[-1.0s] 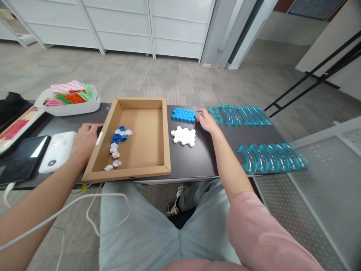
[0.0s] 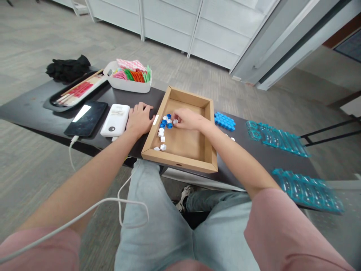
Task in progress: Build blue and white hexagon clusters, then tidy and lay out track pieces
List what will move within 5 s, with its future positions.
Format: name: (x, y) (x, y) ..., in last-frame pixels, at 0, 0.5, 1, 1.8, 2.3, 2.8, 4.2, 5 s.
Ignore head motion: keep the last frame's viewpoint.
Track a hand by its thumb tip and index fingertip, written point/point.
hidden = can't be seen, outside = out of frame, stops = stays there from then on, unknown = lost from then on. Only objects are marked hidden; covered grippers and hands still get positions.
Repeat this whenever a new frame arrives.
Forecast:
white hexagon piece: (175, 122) (248, 136) (236, 151) (232, 143) (233, 142) stops
white hexagon piece: (162, 139) (162, 139) (162, 139) (162, 139) (162, 139) (162, 139) hidden (174, 135)
left hand: (153, 115)/(152, 108) (154, 114)/(151, 108) (151, 114)/(148, 108) (147, 113)/(144, 107) (149, 111)/(145, 107) (151, 113)/(146, 107) (155, 114)/(151, 108) (156, 116)/(151, 108)
right hand: (176, 123)/(173, 121) (245, 139)/(247, 134) (235, 153)/(235, 152) (233, 147)/(235, 146) (233, 146)/(235, 145) (233, 146)/(235, 145) (169, 148)/(161, 147) (174, 137)/(168, 136)

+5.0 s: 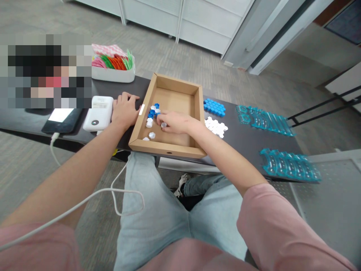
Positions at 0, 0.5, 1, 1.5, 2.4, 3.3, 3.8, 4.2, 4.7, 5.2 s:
white hexagon piece: (164, 125) (217, 106) (231, 135) (227, 134) (225, 133) (225, 133) (224, 133) (224, 133) (225, 133) hidden
right hand: (164, 127)/(158, 127) (213, 111)/(213, 105) (227, 135)/(230, 135) (224, 135)/(224, 135) (224, 134)/(222, 134) (224, 134)/(224, 136) (224, 134)/(223, 135) (224, 135)/(222, 134) (228, 134)/(227, 129) (200, 127)/(196, 126)

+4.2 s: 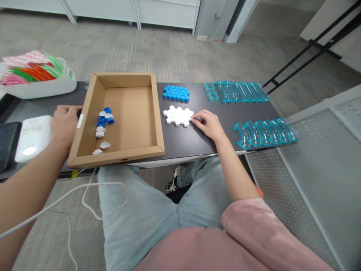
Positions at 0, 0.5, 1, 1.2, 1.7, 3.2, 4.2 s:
white hexagon piece: (105, 145) (105, 145) (105, 145) (105, 145) (109, 146) (200, 114) (191, 122)
left hand: (79, 109)/(82, 108) (82, 113)/(82, 108) (88, 115)/(85, 108) (91, 114)/(87, 107) (89, 113)/(86, 107) (83, 115)/(82, 106) (79, 115)/(79, 109)
right hand: (191, 120)/(190, 120) (194, 119)/(193, 114) (148, 122)/(145, 122) (110, 141)/(102, 144) (116, 142)/(114, 148) (197, 117)/(197, 113) (191, 125)/(191, 123)

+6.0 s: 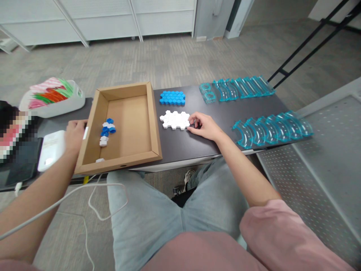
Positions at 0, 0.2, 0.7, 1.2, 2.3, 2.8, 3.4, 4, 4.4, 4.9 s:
white hexagon piece: (103, 144) (103, 144) (103, 144) (106, 142) hidden (193, 122) (197, 119) (192, 123) stops
left hand: (88, 127)/(88, 122) (88, 126)/(89, 122) (93, 127)/(91, 121) (96, 126)/(95, 120) (93, 127)/(91, 121) stops
right hand: (188, 129)/(189, 123) (189, 126)/(190, 122) (188, 116)/(192, 114) (114, 143)/(105, 144) (194, 120)/(197, 117) (194, 127)/(190, 119) (194, 120)/(196, 118) (191, 126)/(195, 124) stops

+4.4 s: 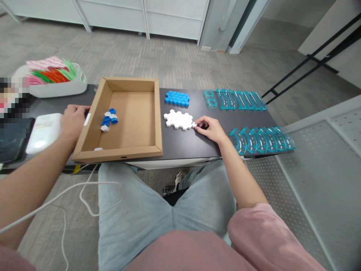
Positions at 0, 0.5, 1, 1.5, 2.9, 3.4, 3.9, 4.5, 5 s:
white hexagon piece: (98, 149) (98, 149) (98, 149) (98, 149) (112, 118) (204, 109) (197, 119) stops
right hand: (194, 128)/(195, 126) (192, 128)/(195, 124) (194, 126)/(198, 122) (136, 139)/(132, 143) (115, 124)/(113, 119) (201, 107)/(206, 108) (196, 120)/(198, 120) stops

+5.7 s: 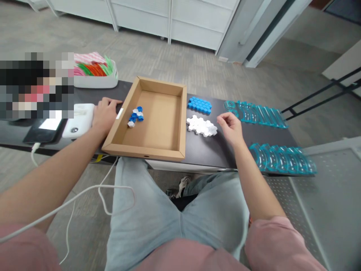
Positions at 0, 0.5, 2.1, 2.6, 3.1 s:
white hexagon piece: (131, 124) (132, 124) (214, 124) stops
right hand: (216, 116)/(218, 120) (135, 127)/(133, 126) (216, 122)/(214, 121) (215, 124)/(213, 122) (216, 120)/(216, 121)

